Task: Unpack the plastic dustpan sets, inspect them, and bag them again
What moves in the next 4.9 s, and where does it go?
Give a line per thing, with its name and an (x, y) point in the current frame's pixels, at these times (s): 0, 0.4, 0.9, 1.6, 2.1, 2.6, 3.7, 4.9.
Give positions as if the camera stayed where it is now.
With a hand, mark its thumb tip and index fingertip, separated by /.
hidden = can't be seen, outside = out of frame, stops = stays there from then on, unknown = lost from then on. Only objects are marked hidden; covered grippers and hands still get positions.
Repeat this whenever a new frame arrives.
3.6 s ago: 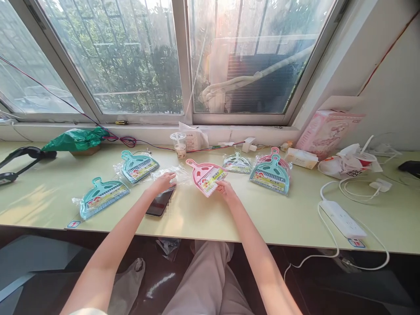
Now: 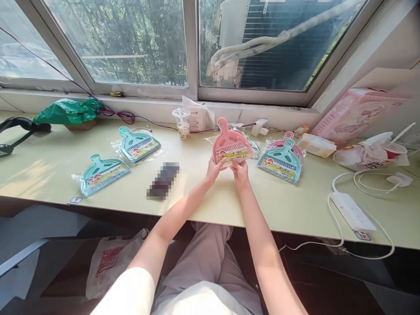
pink dustpan and brush set: (232, 146) (230, 149) (215, 151) (226, 155) (231, 154) (225, 153) (261, 138) (225, 162)
clear plastic bag: (231, 144) (229, 148) (214, 151) (225, 155) (231, 154) (226, 152) (262, 137) (226, 162)
left hand: (228, 158)/(223, 150) (225, 160)/(224, 154) (210, 158)/(211, 154) (217, 165)/(220, 162) (221, 172)/(219, 153) (216, 158)/(213, 155) (235, 163)/(235, 149) unknown
right hand: (233, 160)/(236, 155) (233, 161)/(235, 156) (237, 160)/(238, 156) (243, 158)/(242, 154) (245, 162)/(245, 156) (240, 162)/(239, 156) (260, 154)/(261, 154) (237, 168)/(233, 161)

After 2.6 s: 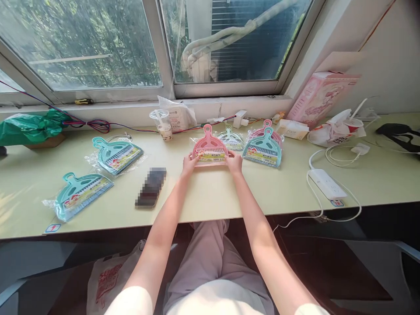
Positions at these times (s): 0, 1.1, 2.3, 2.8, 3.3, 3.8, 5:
pink dustpan and brush set: (209, 150) (240, 131) (211, 159) (216, 146) (214, 149) (225, 142) (228, 140)
clear plastic bag: (209, 150) (240, 130) (211, 159) (216, 146) (214, 149) (224, 141) (228, 141)
teal dustpan: (81, 193) (81, 193) (81, 193) (81, 193) (81, 193) (81, 193) (67, 165)
small teal brush: (81, 192) (81, 192) (81, 192) (81, 192) (81, 192) (81, 192) (67, 161)
colorful paper label: (85, 196) (85, 196) (85, 196) (85, 196) (85, 196) (85, 196) (81, 172)
clear plastic bag: (79, 196) (79, 196) (79, 196) (79, 196) (79, 196) (79, 196) (70, 166)
left hand: (202, 156)/(198, 153) (221, 158)/(219, 145) unknown
right hand: (226, 156)/(224, 150) (243, 146)/(244, 146) (223, 163)/(219, 157) (234, 155)/(230, 148) (232, 153)/(230, 146) (211, 166)/(202, 161) (215, 165)/(206, 165)

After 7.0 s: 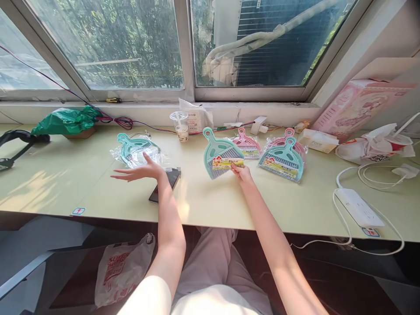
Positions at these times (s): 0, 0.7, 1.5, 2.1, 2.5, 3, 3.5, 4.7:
teal dustpan: (222, 156) (210, 154) (214, 155) (204, 147) (208, 174) stops
small teal brush: (222, 154) (213, 156) (216, 159) (230, 160) (253, 191) stops
colorful paper label: (228, 164) (237, 181) (237, 186) stops
left hand: (144, 153)/(123, 162) (198, 149)/(204, 149) (206, 152)/(207, 147) (188, 147)/(195, 144) (203, 160)/(203, 164) (191, 154)/(195, 159) (187, 155)/(190, 159) (193, 156)/(195, 158)
right hand: (229, 163)/(234, 163) (239, 178)/(243, 165) (225, 159)/(225, 154) (227, 155)/(228, 157) (249, 178)/(256, 182) (271, 169)/(270, 172) (284, 176)/(281, 180) (277, 167)/(275, 167)

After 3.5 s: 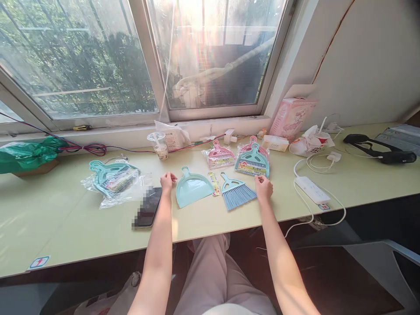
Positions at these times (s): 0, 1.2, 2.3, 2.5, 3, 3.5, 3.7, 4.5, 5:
teal dustpan: (193, 188) (193, 188) (189, 185) (187, 183) (191, 183) (193, 179) (188, 172) stops
small teal brush: (236, 192) (236, 192) (188, 182) (186, 181) (191, 182) (193, 180) (190, 174) stops
colorful paper label: (215, 184) (215, 184) (215, 184) (215, 184) (215, 184) (215, 184) (215, 184) (240, 201) (190, 177)
left hand: (170, 172)/(172, 176) (176, 172)/(178, 173) (180, 171)/(183, 172) (183, 175)/(182, 171) (186, 174)/(187, 170) (185, 176)/(185, 171) (181, 173)/(181, 171) stops
right hand: (256, 176)/(255, 180) (249, 169)/(248, 170) (193, 171)/(193, 170) (191, 170)/(190, 169) (186, 170)/(190, 170) (198, 162)/(196, 162) (211, 175)/(208, 172) (242, 196)/(234, 191) (193, 179)/(186, 178)

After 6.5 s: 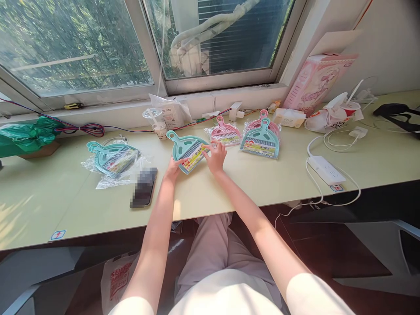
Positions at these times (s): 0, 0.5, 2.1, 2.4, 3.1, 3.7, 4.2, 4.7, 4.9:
teal dustpan: (190, 151) (189, 152) (187, 152) (181, 154) (184, 155) (189, 152) (193, 146) (188, 151) (191, 156)
small teal brush: (190, 151) (190, 151) (188, 151) (182, 153) (185, 154) (189, 151) (194, 145) (189, 150) (191, 155)
colorful paper label: (196, 157) (190, 159) (195, 155) (191, 157) (194, 156) (198, 154) (202, 150) (197, 154) (199, 156)
clear plastic bag: (121, 170) (121, 170) hidden (151, 128) (161, 123) (163, 119) (164, 118) (157, 128) (144, 127)
right hand: (204, 150)/(204, 147) (192, 162)/(186, 155) (194, 155)/(196, 155) (193, 158)/(191, 156) (194, 158)/(191, 156) (197, 155)/(196, 153) (199, 151)/(200, 151) (196, 155)/(197, 154) (197, 157)/(198, 155)

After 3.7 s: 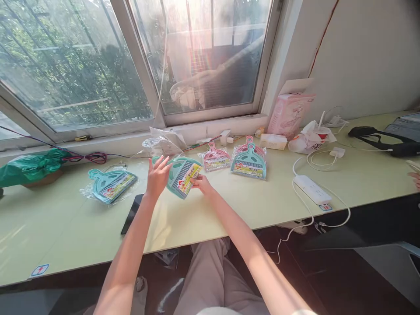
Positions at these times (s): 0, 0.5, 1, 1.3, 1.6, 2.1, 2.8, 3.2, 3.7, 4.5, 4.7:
teal dustpan: (182, 176) (186, 170) (181, 176) (184, 180) (187, 181) (187, 187) (183, 192) stops
small teal brush: (182, 175) (187, 169) (182, 175) (185, 179) (187, 180) (187, 186) (183, 190) stops
colorful paper label: (189, 179) (192, 175) (188, 178) (191, 180) (193, 180) (192, 187) (185, 195) stops
clear plastic bag: (159, 149) (160, 147) (155, 155) (143, 155) (150, 152) (159, 154) (174, 163) (173, 167) (180, 170) (174, 171) (175, 171)
left hand: (171, 170)/(177, 166) (171, 165)/(164, 159) (137, 166)/(136, 162) (127, 172)/(127, 167) (129, 176)/(129, 171) (143, 176)/(142, 172) (181, 176)/(188, 180) (188, 182)/(191, 186) (174, 186)/(174, 173) (164, 176)/(163, 171) (164, 177)/(163, 171)
right hand: (189, 179)/(189, 177) (191, 175)/(193, 175) (188, 179)/(190, 178) (190, 181)/(191, 179) (192, 182)/(194, 180) (196, 184)/(199, 175) (196, 164)/(193, 160) (192, 169)/(189, 166) (201, 164)/(199, 159) (197, 177)/(198, 180) (194, 176)/(196, 180)

